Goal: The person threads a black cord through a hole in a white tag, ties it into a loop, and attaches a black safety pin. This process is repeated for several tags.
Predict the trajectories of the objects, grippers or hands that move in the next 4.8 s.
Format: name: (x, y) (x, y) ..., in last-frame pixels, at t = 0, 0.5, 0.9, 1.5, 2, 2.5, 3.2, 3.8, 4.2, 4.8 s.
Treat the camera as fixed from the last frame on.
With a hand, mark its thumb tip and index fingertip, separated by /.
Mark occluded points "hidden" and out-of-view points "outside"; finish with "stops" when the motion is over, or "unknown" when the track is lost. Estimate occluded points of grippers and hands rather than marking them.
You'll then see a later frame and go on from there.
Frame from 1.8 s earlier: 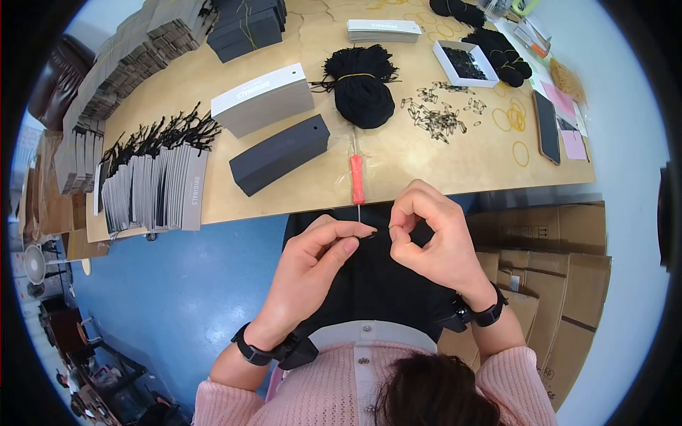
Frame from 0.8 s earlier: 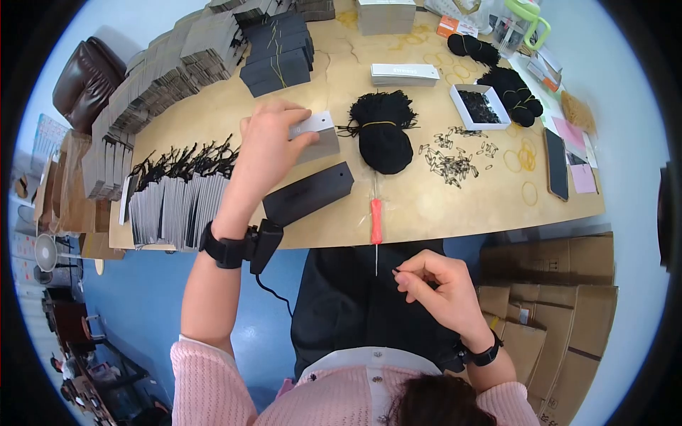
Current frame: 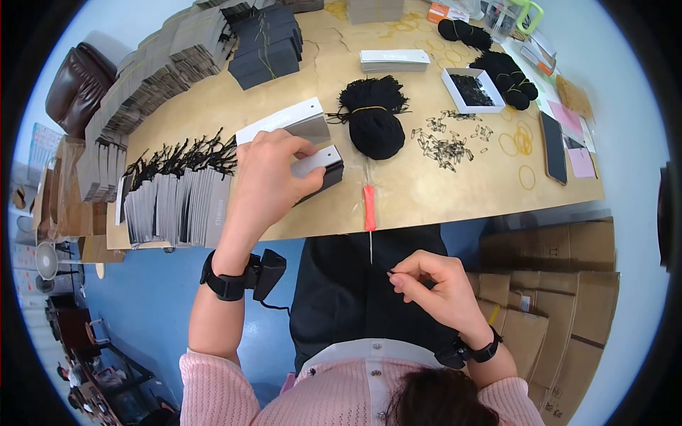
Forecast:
white paper tag: (302, 166) (296, 168) (338, 260) (354, 254) (355, 259) (341, 293) (327, 291) (326, 288) (331, 300) (188, 175)
black cord: (391, 273) (389, 279) (416, 262) (377, 265) (374, 263) (365, 292) (363, 293) (344, 284) (388, 271) (192, 136)
left hand: (313, 175)/(306, 155) (305, 174)/(302, 153) (350, 270)/(353, 245) (361, 261)/(358, 245) (371, 263)/(370, 250) (355, 293)/(365, 281) (338, 299)/(347, 289) (339, 287)/(350, 271) (340, 307)/(351, 279) (187, 179)/(180, 145)
right hand: (395, 279)/(396, 278) (393, 284)/(395, 283) (420, 265)/(419, 266) (383, 276)/(386, 273) (385, 275)/(389, 271) (370, 304)/(376, 289) (378, 283)/(384, 311) (356, 294)/(354, 283) (436, 241)/(422, 248) (414, 259)/(388, 257)

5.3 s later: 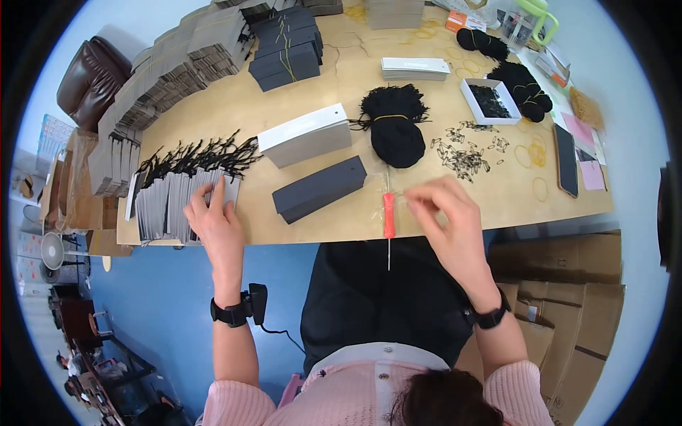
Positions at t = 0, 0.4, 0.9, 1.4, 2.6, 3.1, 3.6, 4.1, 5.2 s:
white paper tag: (228, 198) (232, 213) stops
black cord: hidden hidden hidden (410, 213) (384, 277) (405, 243) (398, 256) (403, 247) (403, 259)
black safety pin: hidden hidden hidden hidden hidden hidden hidden (460, 201) (404, 259)
left hand: (228, 206)/(222, 179) (278, 253)/(279, 230) (388, 266)/(405, 252) (399, 200)/(423, 207) (384, 216)/(400, 211) (401, 241)/(395, 210) (396, 259)/(397, 255) (399, 251)/(400, 247) (396, 260)/(398, 256)
right hand: (408, 209)/(406, 201) (414, 162)/(416, 158) (419, 166)/(423, 163) (422, 256)/(426, 247) (386, 314)/(385, 311) (422, 255)/(421, 239) (463, 206)/(469, 202) (465, 202)/(471, 203) (419, 267)/(423, 249)

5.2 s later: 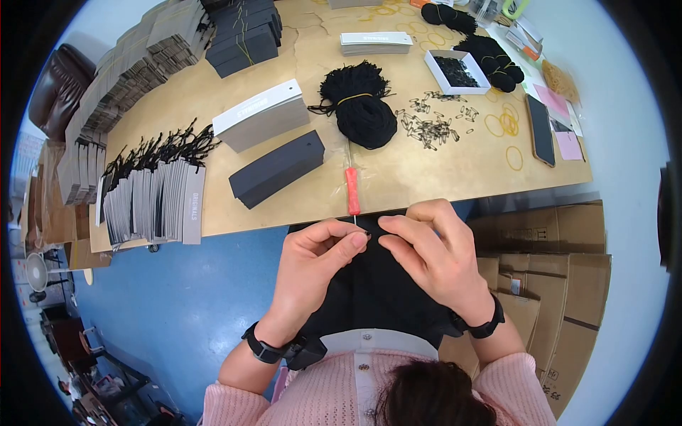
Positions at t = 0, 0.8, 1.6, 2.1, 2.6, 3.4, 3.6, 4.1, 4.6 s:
black cord: (369, 235) (370, 248) (367, 259) (365, 263) (366, 258) (363, 241) (365, 241) (375, 249) (382, 248)
black safety pin: (370, 235) hidden hidden hidden hidden (363, 238) (366, 238) (380, 246) (388, 245)
left hand: (361, 237)/(363, 232) (357, 252)/(363, 237) (359, 252)/(366, 250) (355, 259)/(367, 260) (363, 263)/(362, 258) (358, 248)/(359, 237) (359, 252)/(362, 238) (364, 259)/(372, 241) (371, 254)/(379, 242)
right hand: (387, 242)/(389, 222) (376, 253)/(383, 247) (378, 258)/(375, 245) (376, 266)/(376, 255) (377, 259)/(383, 253) (374, 251)/(380, 242) (374, 250)/(381, 242) (382, 248)/(383, 247) (392, 244)/(387, 247)

